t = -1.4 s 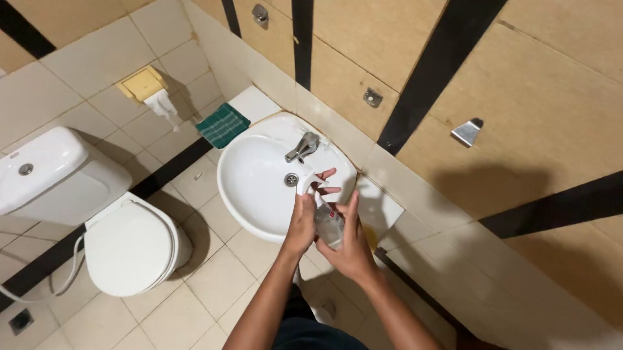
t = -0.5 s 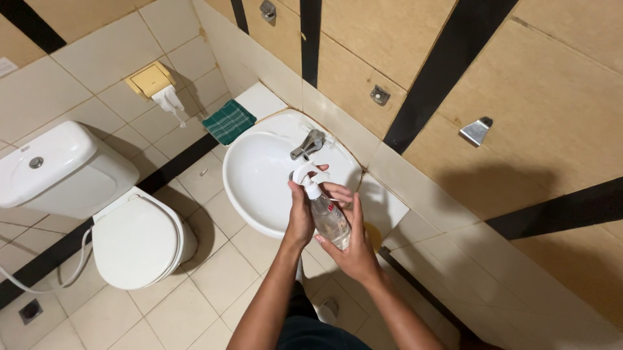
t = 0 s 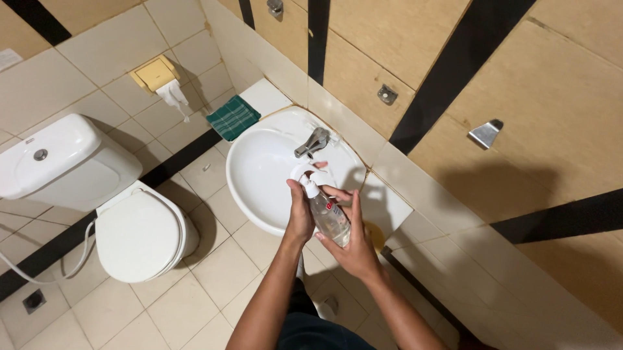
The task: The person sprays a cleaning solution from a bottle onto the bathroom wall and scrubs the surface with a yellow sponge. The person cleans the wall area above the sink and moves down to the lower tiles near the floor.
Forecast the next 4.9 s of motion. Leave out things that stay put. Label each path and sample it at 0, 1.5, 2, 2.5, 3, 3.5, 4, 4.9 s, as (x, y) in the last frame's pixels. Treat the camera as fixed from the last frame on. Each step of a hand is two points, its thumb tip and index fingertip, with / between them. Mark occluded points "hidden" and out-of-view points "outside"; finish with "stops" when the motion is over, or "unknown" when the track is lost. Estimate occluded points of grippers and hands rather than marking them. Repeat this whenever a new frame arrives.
clear spray bottle with white trigger: (325, 210) (316, 211) (322, 217) (343, 226) (352, 227) (348, 234) (335, 212) (330, 217)
yellow sponge: (375, 236) (375, 236) (375, 236) (375, 236) (361, 177) (360, 173) (353, 154) (324, 207)
left hand: (286, 179)/(325, 163) (276, 180)/(313, 170) (303, 178)/(330, 181) (342, 194)/(354, 200) (349, 198)/(360, 206) (340, 202)/(354, 207) (318, 178)/(337, 180) (304, 178)/(336, 178)
right hand: (320, 235)/(358, 191) (311, 238)/(350, 189) (340, 219)/(355, 183) (369, 218)/(380, 191) (365, 222)/(375, 194) (366, 214)/(373, 191) (363, 190)/(368, 159) (351, 187)/(361, 148)

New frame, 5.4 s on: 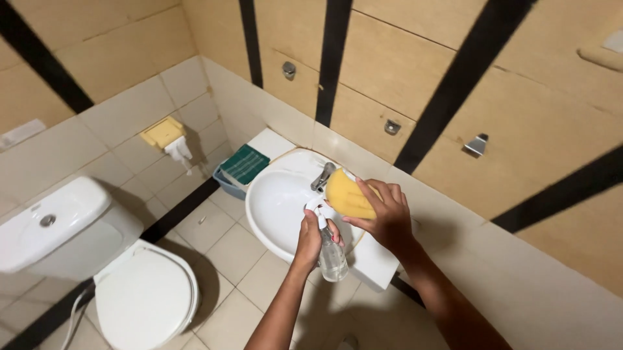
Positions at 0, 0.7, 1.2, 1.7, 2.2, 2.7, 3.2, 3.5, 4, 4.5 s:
clear spray bottle with white trigger: (329, 248) (421, 278) (533, 322) outside outside outside outside outside outside outside
yellow sponge: (351, 196) (492, 243) outside outside outside outside outside outside outside outside
left hand: (304, 209)/(333, 204) (414, 228)/(440, 235) (534, 268)/(553, 274) outside outside outside outside outside outside outside
right hand: (346, 220)/(358, 180) (458, 259)/(496, 228) (575, 305)/outside outside outside outside outside outside outside outside

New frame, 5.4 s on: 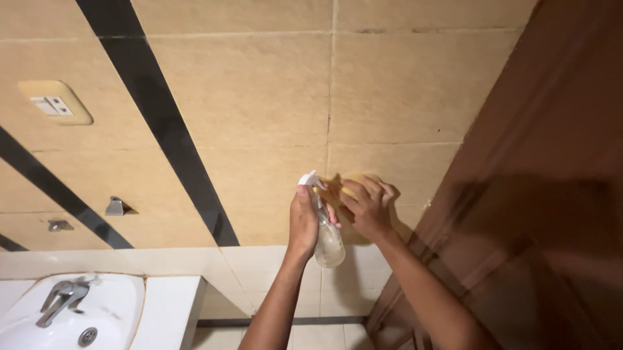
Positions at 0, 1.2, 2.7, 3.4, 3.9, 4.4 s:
clear spray bottle with white trigger: (326, 229) (318, 241) (315, 247) (321, 246) (321, 249) (320, 244)
yellow sponge: (352, 185) (374, 78) (334, 148) (346, 113) (337, 88) (336, 211)
left hand: (298, 186)/(327, 188) (295, 195)/(319, 202) (291, 201)/(312, 207) (298, 201)/(322, 205) (301, 204)/(321, 210) (296, 203)/(319, 207)
right hand: (342, 205)/(340, 196) (364, 108)/(370, 71) (336, 167)/(332, 141) (355, 122)/(347, 111) (338, 110)/(336, 79) (342, 223)/(337, 207)

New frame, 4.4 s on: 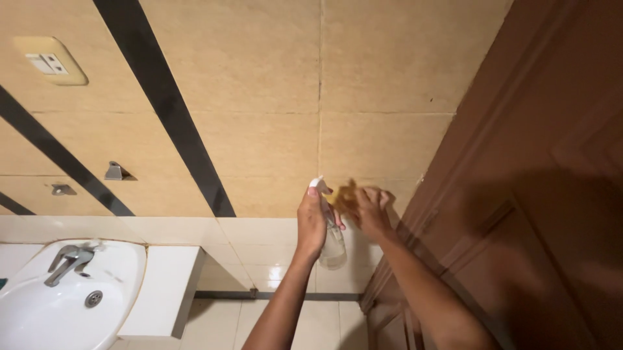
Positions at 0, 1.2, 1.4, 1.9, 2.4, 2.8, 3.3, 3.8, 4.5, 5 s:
clear spray bottle with white trigger: (331, 231) (353, 216) (356, 211) (362, 205) (401, 168) (383, 182) (380, 195) (427, 187) (390, 195) (385, 207)
yellow sponge: (346, 197) (363, 162) (370, 180) (401, 81) (393, 116) (388, 138) (437, 25) (364, 152) (456, 11) (394, 166)
left hand: (310, 188)/(332, 193) (336, 169)/(357, 170) (342, 161)/(363, 165) (345, 156)/(369, 151) (394, 100)/(412, 109) (362, 121)/(389, 127) (363, 135)/(388, 143) (430, 115)/(442, 132) (378, 135)/(399, 143) (375, 150)/(395, 154)
right hand: (351, 210)/(347, 193) (361, 171)/(362, 165) (362, 192)/(360, 178) (399, 97)/(401, 78) (384, 158)/(391, 142) (382, 149)/(382, 140) (438, 55)/(447, 18) (420, 163)/(417, 170) (458, 34)/outside (392, 165)/(395, 154)

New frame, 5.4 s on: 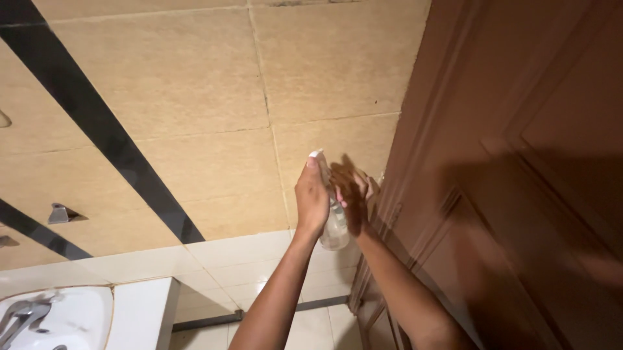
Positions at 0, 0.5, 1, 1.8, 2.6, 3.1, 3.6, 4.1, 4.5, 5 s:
clear spray bottle with white trigger: (333, 212) (318, 226) (328, 230) (324, 238) (327, 245) (318, 252) (318, 254) (318, 264) (317, 265) (308, 266)
yellow sponge: (350, 175) (341, 104) (342, 191) (360, 117) (342, 202) (333, 184) (331, 196) (339, 177) (357, 121) (324, 214)
left hand: (311, 159)/(332, 162) (296, 177)/(319, 184) (308, 184)/(330, 185) (298, 196)/(320, 199) (306, 201)/(325, 202) (297, 209)/(315, 213) (298, 211)/(317, 215) (298, 221)/(316, 225) (293, 224)/(312, 232) (284, 226)/(302, 229)
right hand: (346, 181)/(335, 170) (351, 114)/(343, 95) (336, 208)/(330, 198) (369, 126)/(360, 111) (336, 212)/(327, 204) (343, 186)/(333, 179) (336, 202)/(331, 194) (346, 184)/(336, 175) (360, 141)/(361, 117) (334, 221)/(322, 213)

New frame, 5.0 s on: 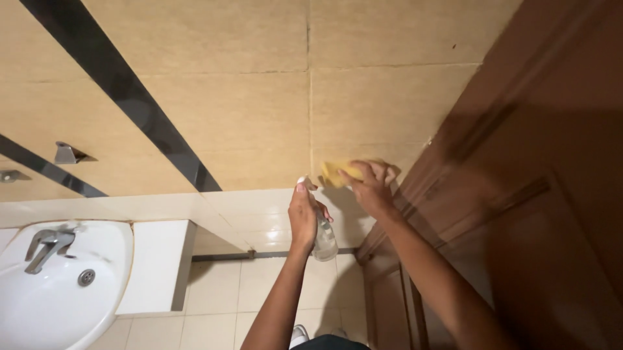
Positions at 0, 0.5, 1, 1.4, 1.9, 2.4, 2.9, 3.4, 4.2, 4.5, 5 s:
clear spray bottle with white trigger: (322, 228) (307, 227) (309, 218) (306, 215) (303, 215) (300, 207) (305, 205) (299, 185) (288, 168) (289, 166) (290, 149)
yellow sponge: (341, 173) (324, 134) (343, 49) (318, 145) (328, 110) (365, 26) (322, 139) (361, 18) (319, 119) outside (313, 31)
left hand: (299, 185)/(318, 188) (281, 186)/(303, 187) (286, 176)/(306, 175) (284, 174)/(305, 177) (281, 173)/(302, 173) (281, 159)/(303, 156) (284, 159)/(307, 149) (272, 138)/(299, 135) (250, 116)/(286, 110) (257, 114)/(289, 109) (245, 99)/(284, 98)
right hand: (351, 181)/(340, 172) (336, 139)/(321, 134) (350, 75)/(345, 45) (330, 156)/(316, 143) (349, 120)/(330, 104) (378, 55)/(368, 8) (332, 156)/(319, 144) (374, 33)/(368, 5) (336, 131)/(312, 128) outside (333, 52)/(312, 15)

